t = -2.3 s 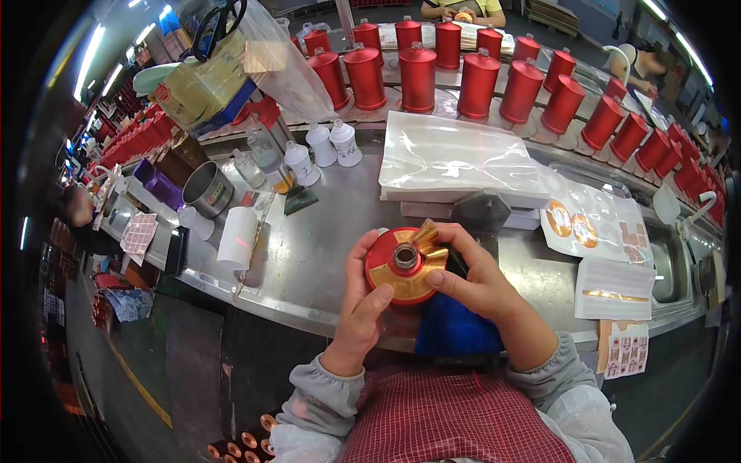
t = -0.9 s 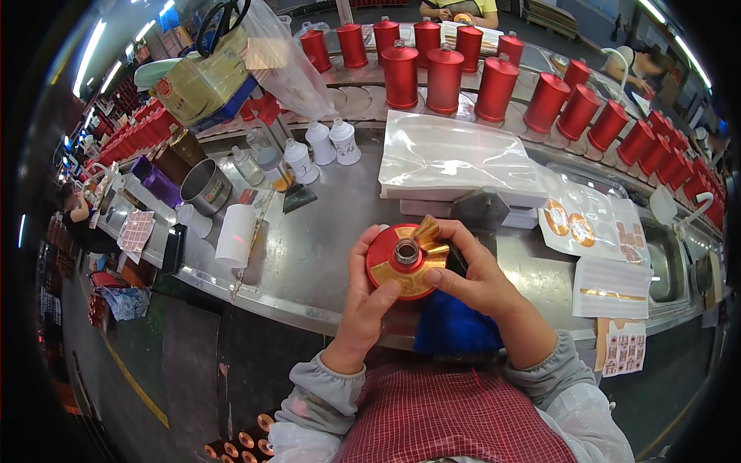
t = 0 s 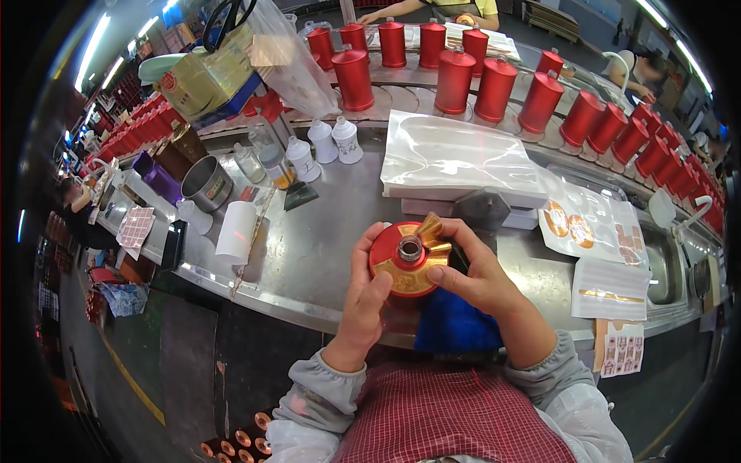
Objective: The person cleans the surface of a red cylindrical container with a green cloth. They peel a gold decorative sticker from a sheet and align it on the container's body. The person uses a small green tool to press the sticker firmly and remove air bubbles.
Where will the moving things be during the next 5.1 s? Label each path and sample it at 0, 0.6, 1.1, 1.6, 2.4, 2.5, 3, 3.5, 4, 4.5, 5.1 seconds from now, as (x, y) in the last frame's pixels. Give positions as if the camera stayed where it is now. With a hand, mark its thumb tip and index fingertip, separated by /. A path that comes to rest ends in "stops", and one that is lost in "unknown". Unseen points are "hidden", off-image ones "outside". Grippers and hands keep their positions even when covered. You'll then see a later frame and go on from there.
red cylindrical bottle: (408, 263) (404, 261) (402, 256) (392, 258) (381, 257) stops
gold ring-shaped decal: (413, 267) (411, 265) (408, 259) (401, 260) (383, 258) (384, 258) (377, 259) (377, 256) (376, 249) stops
small green scraper: (457, 257) (454, 256) (452, 257) (444, 246) (435, 239) (432, 239) (427, 267) (432, 264) (425, 256) (426, 228) (433, 277)
left hand: (393, 273)/(379, 225) (387, 271)/(378, 226) (412, 314)/(389, 274) (413, 316)/(396, 292) (387, 300)/(372, 280) (390, 301)/(375, 282) (405, 301)/(395, 284) (400, 305)/(402, 290) (390, 293)/(373, 270) (405, 300)/(400, 287) (336, 279)/(332, 231)
right hand: (428, 272)/(428, 231) (425, 272)/(424, 230) (422, 273)/(426, 233) (423, 254)/(417, 231) (408, 245)/(399, 227) (408, 245)/(396, 227) (400, 270)/(398, 242) (404, 277)/(398, 239) (393, 257)/(401, 244) (398, 239)/(387, 219) (416, 294)/(413, 241)

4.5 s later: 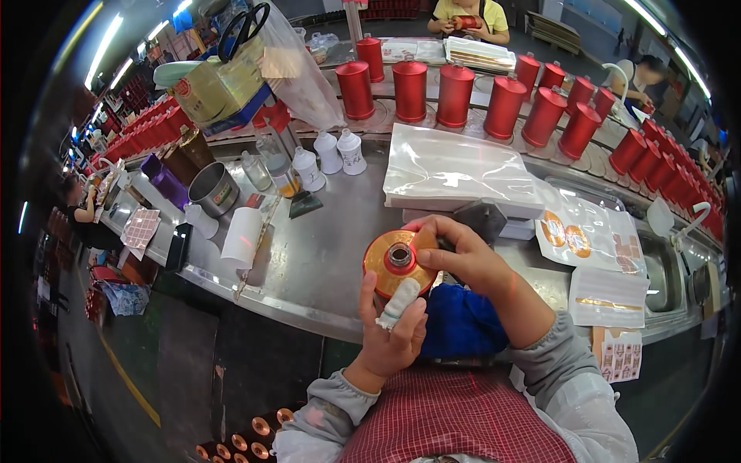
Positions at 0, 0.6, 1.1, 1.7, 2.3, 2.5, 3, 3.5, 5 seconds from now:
red cylindrical bottle: (399, 267) (398, 273) (396, 265) (413, 250) (400, 246) (401, 244) (403, 247) (404, 242) (414, 251)
gold ring-shaped decal: (399, 263) (396, 261) (394, 255) (413, 242) (406, 234) (407, 232) (412, 237) (410, 234) (421, 245)
small green scraper: (446, 244) (452, 292) (443, 299) (428, 282) (412, 263) (415, 267) (473, 242) (457, 199) (452, 198)
left hand: (424, 313)/(421, 301) (358, 294)/(353, 246) (380, 274)/(365, 234) (433, 300)/(430, 277) (427, 270)/(363, 216) (429, 270)/(364, 214) (432, 276)/(364, 206) (434, 259)/(372, 202) (436, 282)/(399, 217)
right hand: (419, 255)/(408, 236) (435, 308)/(433, 257) (429, 310)/(426, 259) (451, 296)/(447, 250) (430, 270)/(421, 261) (435, 286)/(423, 274) (470, 229)/(475, 226) (456, 183)/(454, 170) (449, 199)/(445, 174)

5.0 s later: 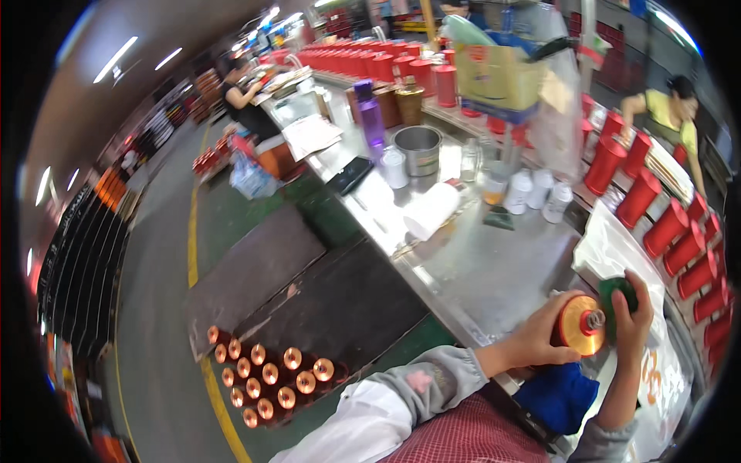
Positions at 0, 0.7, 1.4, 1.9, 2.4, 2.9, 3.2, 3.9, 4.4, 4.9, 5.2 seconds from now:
red cylindrical bottle: (575, 325) (568, 333) (563, 334) (564, 335) (565, 336) (562, 333) (563, 336) (567, 334) (566, 338) (567, 334) (569, 340)
gold ring-shaped decal: (584, 324) (569, 332) (565, 331) (567, 331) (567, 334) (564, 330) (565, 334) (568, 331) (569, 336) (569, 333) (571, 339)
small green scraper: (617, 301) (599, 301) (590, 304) (609, 290) (593, 299) (609, 286) (600, 299) (609, 286) (592, 298) (597, 291) (587, 295)
left hand: (575, 360)/(580, 291) (561, 360)/(573, 296) (563, 355)/(562, 296) (562, 355)/(566, 302) (560, 351)/(567, 302) (560, 345)/(562, 302) (561, 345)/(566, 304) (564, 347)/(563, 299) (564, 346)/(567, 303) (566, 345)/(571, 303) (566, 348)/(572, 309)
right hand: (616, 300)/(624, 278) (599, 302)/(603, 278) (599, 297)/(608, 276) (599, 294)/(608, 274) (600, 296)/(608, 273) (595, 295)/(603, 272) (598, 298)/(604, 273) (594, 295)/(600, 278) (594, 290)/(600, 270) (594, 293)/(600, 272) (587, 288)/(591, 266)

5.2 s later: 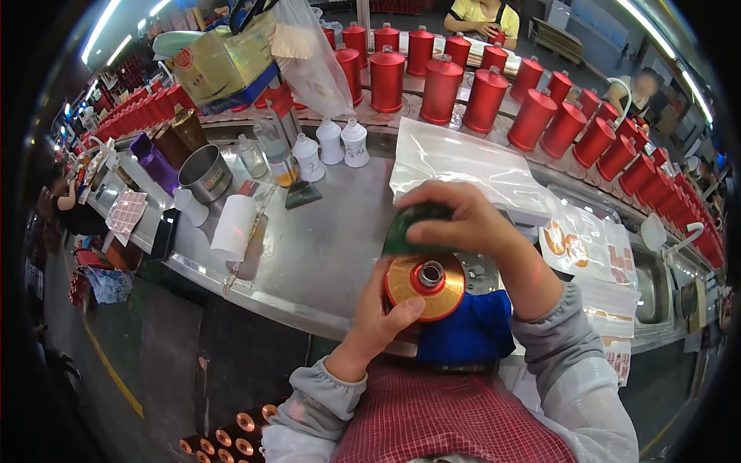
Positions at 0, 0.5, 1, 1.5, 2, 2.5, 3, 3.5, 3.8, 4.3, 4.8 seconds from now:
red cylindrical bottle: (424, 286) (425, 284) (424, 287) (419, 285) (424, 284) (420, 282) (431, 275) (481, 289) (487, 285) (479, 288) (474, 281)
gold ring-shaped decal: (425, 284) (427, 281) (425, 283) (423, 279) (429, 273) (421, 276) (439, 249) hidden hidden hidden hidden
small green scraper: (416, 229) (390, 224) (465, 224) (437, 319) (413, 366) (469, 289) hidden hidden hidden hidden hidden
gold character sticker: hidden hidden hidden hidden hidden hidden hidden (631, 357) (631, 357) (616, 368) (606, 374)
left hand: (421, 300)/(411, 250) (423, 300)/(416, 251) (425, 316)/(405, 245) (429, 325)/(392, 256) (446, 309)/(391, 261) (433, 319)/(426, 306) (449, 316)/(399, 223) (493, 258)/(486, 251) (495, 261)/(478, 239) (477, 257)/(462, 242) unknown
right hand: (410, 223)/(404, 197) (392, 242)/(380, 217) (462, 222)/(465, 204) (456, 335)/(449, 323) (437, 353)/(424, 343) (470, 286)/(454, 248) (462, 309)/(473, 248) (506, 289)/(501, 259) (512, 286)/(511, 253) (626, 292)/(623, 285) (621, 367)/(618, 379)

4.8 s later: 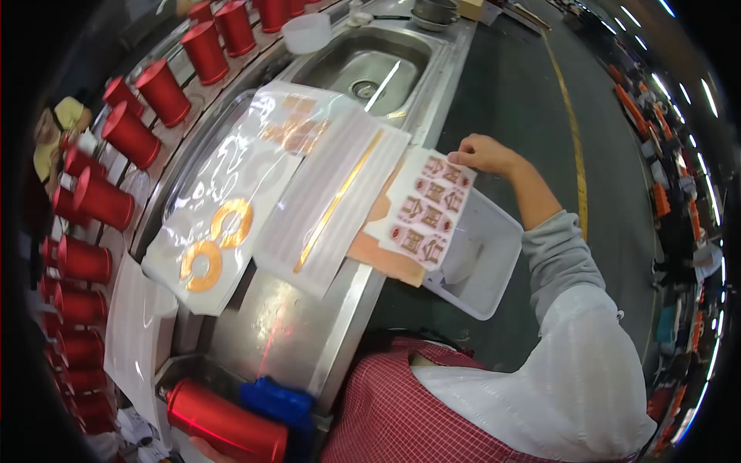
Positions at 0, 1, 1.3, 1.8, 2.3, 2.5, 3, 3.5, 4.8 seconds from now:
gold character sticker: (447, 172) (458, 156) (382, 131) (244, 162) (214, 183) (190, 195) (205, 439) (213, 427) (212, 433)
right hand: (451, 159)/(465, 162) (467, 152)/(472, 151) (390, 119)/(395, 110) (249, 150)/(250, 142) (221, 157)/(222, 151) (205, 169)/(203, 162) (197, 410)/(184, 400) (201, 395)/(193, 375) (202, 404)/(184, 381)

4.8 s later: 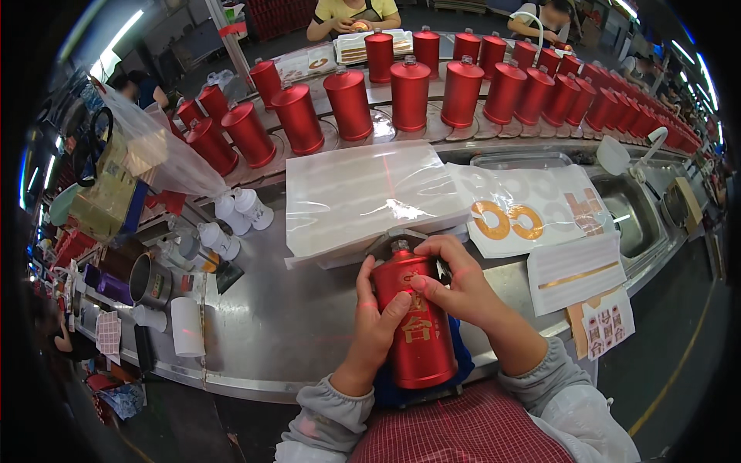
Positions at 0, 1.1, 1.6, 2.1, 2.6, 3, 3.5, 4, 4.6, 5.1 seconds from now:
red cylindrical bottle: (413, 317) (410, 328) (415, 341) (417, 345) (412, 330) (410, 319) (407, 319) (402, 318) (395, 316) (393, 316)
gold character sticker: (416, 310) (402, 314) (419, 342) (423, 350) (411, 317) (408, 306) (405, 306) (400, 304) (393, 302) (389, 301)
left hand: (404, 294)/(374, 259) (370, 304)/(381, 270) (417, 360)/(359, 284) (408, 368)/(358, 289) (375, 307)/(375, 273) (392, 319)/(367, 270) (400, 322)/(365, 272) (389, 319)/(360, 272) (382, 314)/(355, 270) (379, 314)/(352, 270)
right hand: (415, 283)/(420, 253) (412, 304)/(424, 250) (429, 350)/(440, 267) (433, 359)/(444, 272) (424, 313)/(437, 256) (425, 316)/(437, 252) (420, 326)/(435, 253) (413, 323)/(428, 251) (404, 323)/(423, 251) (400, 312)/(419, 249)

